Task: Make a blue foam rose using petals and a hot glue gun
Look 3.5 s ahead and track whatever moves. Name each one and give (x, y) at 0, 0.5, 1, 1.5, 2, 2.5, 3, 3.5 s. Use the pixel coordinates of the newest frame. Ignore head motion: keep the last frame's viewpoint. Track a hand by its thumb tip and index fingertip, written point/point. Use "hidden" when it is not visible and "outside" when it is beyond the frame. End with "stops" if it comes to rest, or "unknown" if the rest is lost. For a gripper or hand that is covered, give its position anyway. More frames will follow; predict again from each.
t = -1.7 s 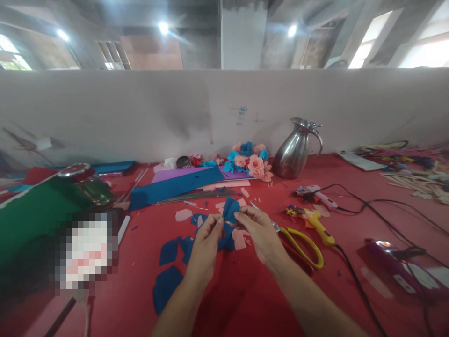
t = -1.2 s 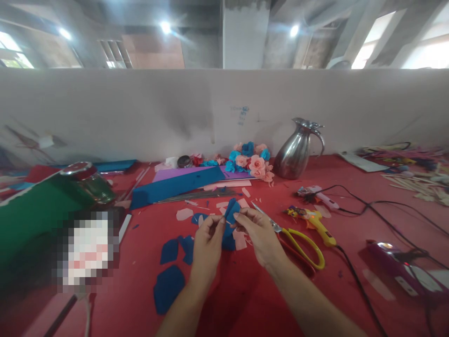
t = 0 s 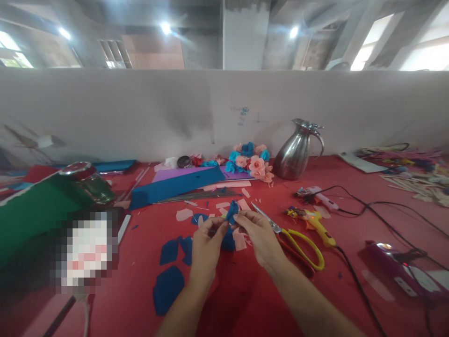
blue rose bud on wire stem: (232, 213) (228, 212) (225, 210) (230, 211) (229, 212) (223, 218) (213, 212) (217, 208)
left hand: (229, 223)/(229, 221) (231, 223)/(229, 217) (229, 223)/(228, 215) (227, 224)/(228, 220) (229, 225)/(230, 221) (228, 223)/(227, 216) (214, 216)/(211, 215) (225, 221)/(222, 217)
right hand: (233, 215)/(233, 220) (231, 219)/(228, 220) (233, 217)/(229, 222) (230, 222)/(229, 223) (229, 222)/(226, 220) (230, 227)/(222, 222) (224, 225)/(219, 227) (225, 224)/(220, 228)

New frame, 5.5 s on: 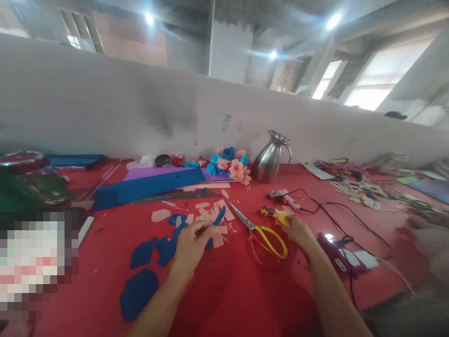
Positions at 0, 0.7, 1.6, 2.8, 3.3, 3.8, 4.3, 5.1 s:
blue rose bud on wire stem: (220, 216) (234, 246) (234, 246) (234, 248) (214, 207) (215, 208) (222, 212) (201, 210)
yellow hot glue gun: (283, 218) (287, 248) (261, 259) (263, 256) (286, 215) (290, 217) stops
left hand: (214, 226)/(215, 226) (221, 250)/(226, 257) (220, 251)/(224, 252) (220, 251)/(224, 254) (208, 219)/(210, 220) (213, 222)/(213, 223) (213, 225)/(213, 226) (211, 223)/(208, 224)
right hand: (283, 222)/(285, 219) (277, 259)/(275, 262) (255, 268)/(251, 270) (257, 266)/(257, 275) (284, 211)/(285, 216) (214, 218)/(211, 218) (217, 220)/(215, 225) (210, 226)/(205, 225)

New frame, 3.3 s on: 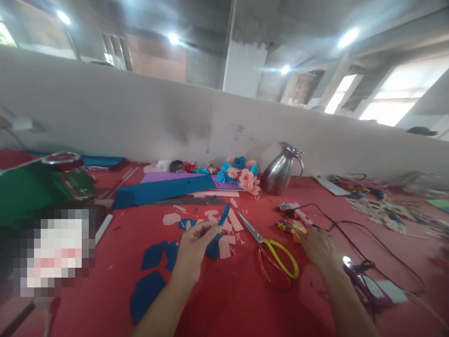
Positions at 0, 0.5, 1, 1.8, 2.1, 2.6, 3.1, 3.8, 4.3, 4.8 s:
blue rose bud on wire stem: (224, 215) (226, 216) (232, 221) (212, 217) (213, 218) (216, 228) (217, 228) (217, 230) (220, 226) (205, 216)
left hand: (219, 227)/(220, 227) (223, 230)/(222, 230) (222, 234)/(223, 234) (221, 231)/(218, 232) (221, 228)/(217, 218) (221, 234)/(222, 231) (220, 232)/(224, 232) (223, 233)/(227, 230) (224, 233)/(224, 230) (211, 224)/(210, 225)
right hand: (295, 225)/(296, 231) (225, 226)/(221, 226) (227, 228)/(224, 234) (220, 233)/(215, 232) (221, 234)/(215, 234) (222, 234)/(218, 239) (221, 235)/(218, 242) (221, 236)/(218, 244) (223, 236)/(217, 237) (223, 234)/(217, 232)

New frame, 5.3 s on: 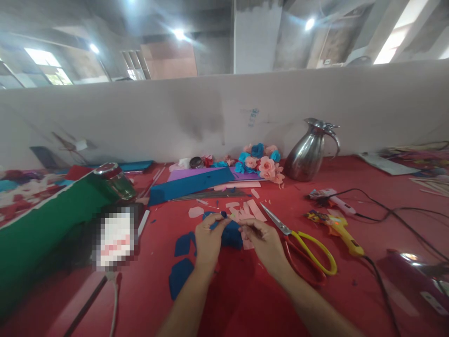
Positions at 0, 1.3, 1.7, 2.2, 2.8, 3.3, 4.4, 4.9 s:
blue rose bud on wire stem: (224, 216) (135, 203) (164, 204) (215, 211) (213, 213) hidden (251, 232) (254, 234)
blue foam petal: (182, 245) (181, 248) (187, 232) (234, 222) (232, 222) hidden (254, 262) (252, 265)
yellow hot glue gun: (337, 226) (337, 226) (337, 226) (337, 226) (337, 226) (337, 226) (338, 263) (294, 282)
left hand: (228, 218)/(228, 218) (154, 208)/(151, 216) (177, 207)/(175, 211) (232, 220)/(230, 219) (233, 219)/(229, 216) unknown
right hand: (243, 227)/(238, 225) (188, 244)/(188, 241) (190, 233)/(188, 231) (229, 228)/(234, 216) (231, 222)/(230, 223) (273, 215)/(267, 214) (335, 274)/(338, 285) (293, 297)/(289, 288)

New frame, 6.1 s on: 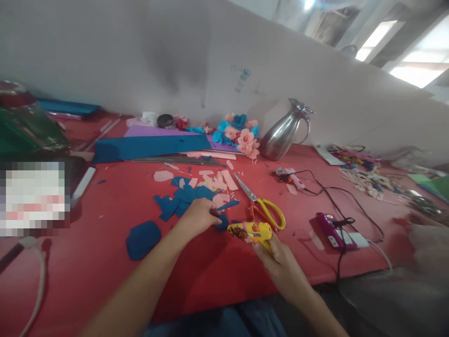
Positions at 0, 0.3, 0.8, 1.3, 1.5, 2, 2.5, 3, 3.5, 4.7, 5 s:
blue rose bud on wire stem: (229, 205) (229, 205) (226, 202) (201, 188) (200, 192) (213, 185) (214, 182) (213, 175) (216, 181) (220, 181) (221, 180)
blue foam petal: (222, 223) (222, 223) (221, 221) (203, 201) (205, 200) (206, 189) (239, 170) (236, 172) (231, 177) (225, 182) (224, 183)
yellow hot glue gun: (257, 232) (261, 232) (271, 217) (282, 190) (285, 193) stops
left hand: (220, 222)/(217, 223) (220, 223)/(220, 221) (219, 217)/(216, 219) (208, 188)/(211, 189) (200, 191)/(210, 188) (210, 193)/(211, 186) (213, 184)/(213, 191) (219, 183)/(219, 191) (215, 186)/(215, 193) (218, 189)/(217, 190) (220, 188)/(217, 187)
right hand: (254, 242)/(251, 239) (258, 241)/(254, 238) (268, 222)/(267, 229) (280, 186)/(280, 189) (246, 188)/(243, 178) (224, 186)/(216, 191) (246, 168)/(238, 169) (242, 169)/(236, 177) (235, 172)/(227, 177) (233, 174)/(223, 179) (240, 170)/(227, 177)

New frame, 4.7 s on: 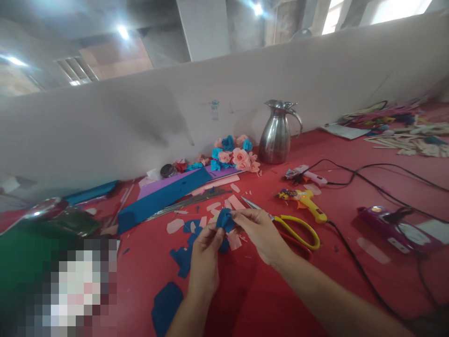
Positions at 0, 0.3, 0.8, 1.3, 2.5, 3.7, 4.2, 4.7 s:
left hand: (224, 229)/(225, 229) (224, 229)/(223, 227) (222, 229)/(221, 226) (222, 231)/(219, 229) (212, 230)/(211, 228) (218, 228)/(219, 224) (220, 230)/(219, 227) (223, 233)/(220, 230)
right hand: (229, 212)/(223, 220) (233, 208)/(224, 218) (223, 229)/(218, 227) (221, 230)/(218, 225) (219, 230)/(219, 229) (224, 231)/(212, 226) (223, 230)/(212, 227) (221, 234)/(218, 231)

